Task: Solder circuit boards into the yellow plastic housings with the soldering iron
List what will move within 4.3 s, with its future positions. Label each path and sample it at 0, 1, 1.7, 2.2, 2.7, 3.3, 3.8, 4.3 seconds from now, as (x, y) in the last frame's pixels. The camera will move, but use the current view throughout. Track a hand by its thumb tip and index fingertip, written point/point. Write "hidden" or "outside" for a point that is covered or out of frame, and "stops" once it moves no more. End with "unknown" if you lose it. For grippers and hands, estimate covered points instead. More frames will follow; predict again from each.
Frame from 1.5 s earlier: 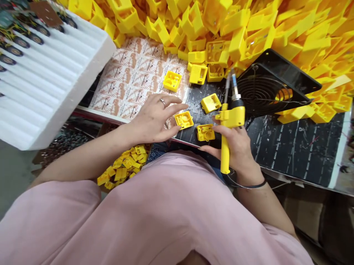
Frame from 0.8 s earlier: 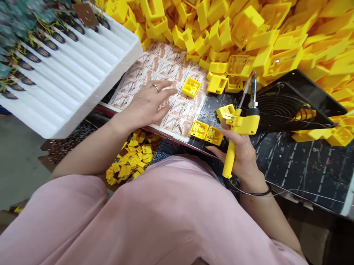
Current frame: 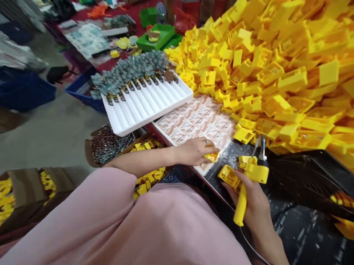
yellow soldering iron: (252, 174) (264, 177) stops
green circuit board with wired speaker: hidden hidden hidden hidden (167, 53) (168, 68) (166, 99) (166, 99)
right hand: (226, 181)/(236, 170) (235, 178)/(244, 170) (236, 177)/(243, 169) (237, 177)/(240, 173) stops

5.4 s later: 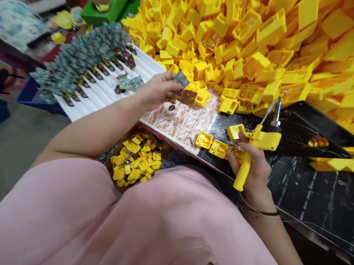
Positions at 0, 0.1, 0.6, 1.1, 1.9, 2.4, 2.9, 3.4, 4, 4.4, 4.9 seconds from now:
yellow soldering iron: (260, 141) (257, 139) (224, 134) (258, 159) (251, 174) (228, 173) (224, 172) (230, 173) (242, 177) (231, 176) (238, 174)
green circuit board with wired speaker: (181, 80) (189, 98) hidden hidden (206, 122) stops
left hand: (179, 84)/(180, 82) (188, 99)/(188, 98) (165, 135)/(173, 139) (181, 127)/(181, 127) (195, 142)/(195, 143) (195, 142)/(194, 142) stops
right hand: (227, 151)/(238, 144) (220, 154)/(232, 144) (202, 152)/(206, 142) (244, 175)/(280, 144) (246, 182)/(270, 173) (226, 180)/(237, 186) (226, 184)/(231, 188) (229, 186)/(239, 189) (241, 192)/(247, 192) (231, 188)/(239, 193) (238, 189)/(243, 192)

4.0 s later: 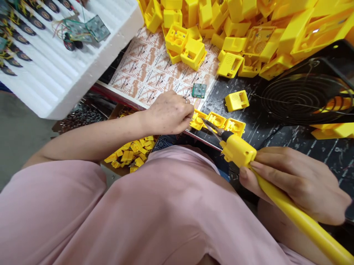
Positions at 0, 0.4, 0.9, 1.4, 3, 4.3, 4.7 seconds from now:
yellow soldering iron: (239, 152) (226, 151) (233, 148) (234, 144) (237, 142) (257, 130) (266, 123)
left hand: (186, 118)/(183, 119) (186, 117)/(183, 118) (186, 118)/(183, 118) (186, 116)/(182, 117) (187, 112)/(187, 113) (189, 111)/(188, 111) (187, 92)/(186, 92)
right hand: (237, 167)/(243, 167) (225, 163)/(234, 169) (233, 164)/(239, 167) (236, 157)/(252, 141) (236, 153)/(243, 162) (233, 145)/(281, 125) (235, 141)/(247, 122)

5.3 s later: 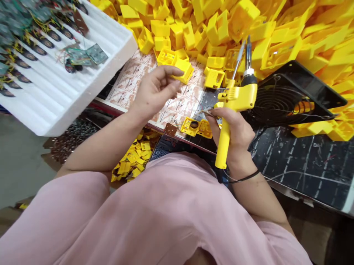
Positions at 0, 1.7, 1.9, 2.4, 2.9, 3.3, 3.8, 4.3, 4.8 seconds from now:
yellow soldering iron: (237, 100) (237, 156) (230, 154) (239, 155) (236, 150) (233, 146) (241, 146) (267, 138) (251, 127)
yellow plastic housing: (190, 127) (190, 127) (190, 127) (190, 127) (190, 127) (190, 127) (190, 127) (190, 127) (161, 125)
yellow plastic housing: (206, 130) (206, 130) (206, 130) (206, 130) (206, 130) (206, 130) (206, 130) (206, 130) (180, 124)
left hand: (188, 89)/(185, 88) (193, 124)/(190, 126) (191, 125)/(189, 127) (192, 125)/(189, 126) (193, 120)/(192, 124) (193, 119)/(191, 122) (194, 119)/(191, 121) (199, 110)/(194, 108) (168, 135)/(174, 124)
right hand: (208, 116)/(210, 110) (233, 165)/(246, 155) (225, 164)/(237, 166) (236, 166)/(240, 170) unknown

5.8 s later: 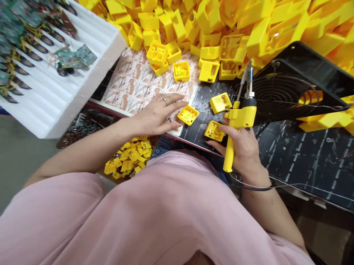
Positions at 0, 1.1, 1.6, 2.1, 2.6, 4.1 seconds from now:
yellow soldering iron: (240, 118) (232, 118) (214, 107) (250, 125) (264, 133) (254, 145)
yellow plastic housing: (188, 115) (197, 125) stops
green circuit board with wired speaker: (86, 55) outside (125, 68) (178, 105) (176, 110) hidden
left hand: (182, 125)/(189, 105) outside (175, 110)/(184, 114) (190, 108)/(186, 99) (180, 115)/(176, 101) (185, 122)/(187, 125)
right hand: (210, 139)/(217, 126) (207, 137)/(210, 125) (195, 130)/(196, 120) (236, 144)/(292, 117) (268, 141)/(290, 125) (267, 147)/(279, 134)

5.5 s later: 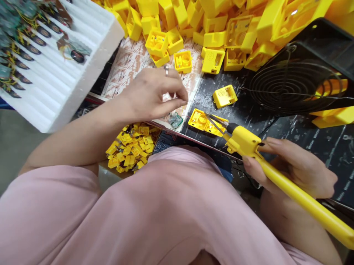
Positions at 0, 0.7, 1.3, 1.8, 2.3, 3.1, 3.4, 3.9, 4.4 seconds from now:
yellow soldering iron: (243, 142) (243, 142) (237, 141) (225, 140) (280, 138) (238, 112) (242, 112) (251, 122) hidden
yellow plastic housing: (216, 126) (216, 126) (216, 126) (216, 126) (216, 126) (212, 124) (211, 123) (201, 116) (201, 116)
yellow plastic housing: (199, 120) (199, 120) (199, 120) (199, 120) (199, 120) (199, 120) (199, 120) (186, 116) hidden
circuit board with wired speaker: (73, 49) (73, 49) (73, 49) (73, 49) (73, 49) (43, 6) outside hidden hidden
left hand: (183, 105)/(184, 108) (185, 109)/(191, 110) (189, 111)/(191, 112) (189, 112)/(190, 113) (190, 111)/(190, 114) (89, 55)/(100, 40) outside (184, 105)/(190, 109) (193, 107)/(190, 108)
right hand: (234, 156)/(264, 141) (242, 151)/(266, 141) (235, 154)/(251, 146) (224, 152)/(235, 157) (242, 162)/(256, 132) (210, 129)/(215, 117) (210, 130)/(219, 113) (219, 140)/(225, 130) unknown

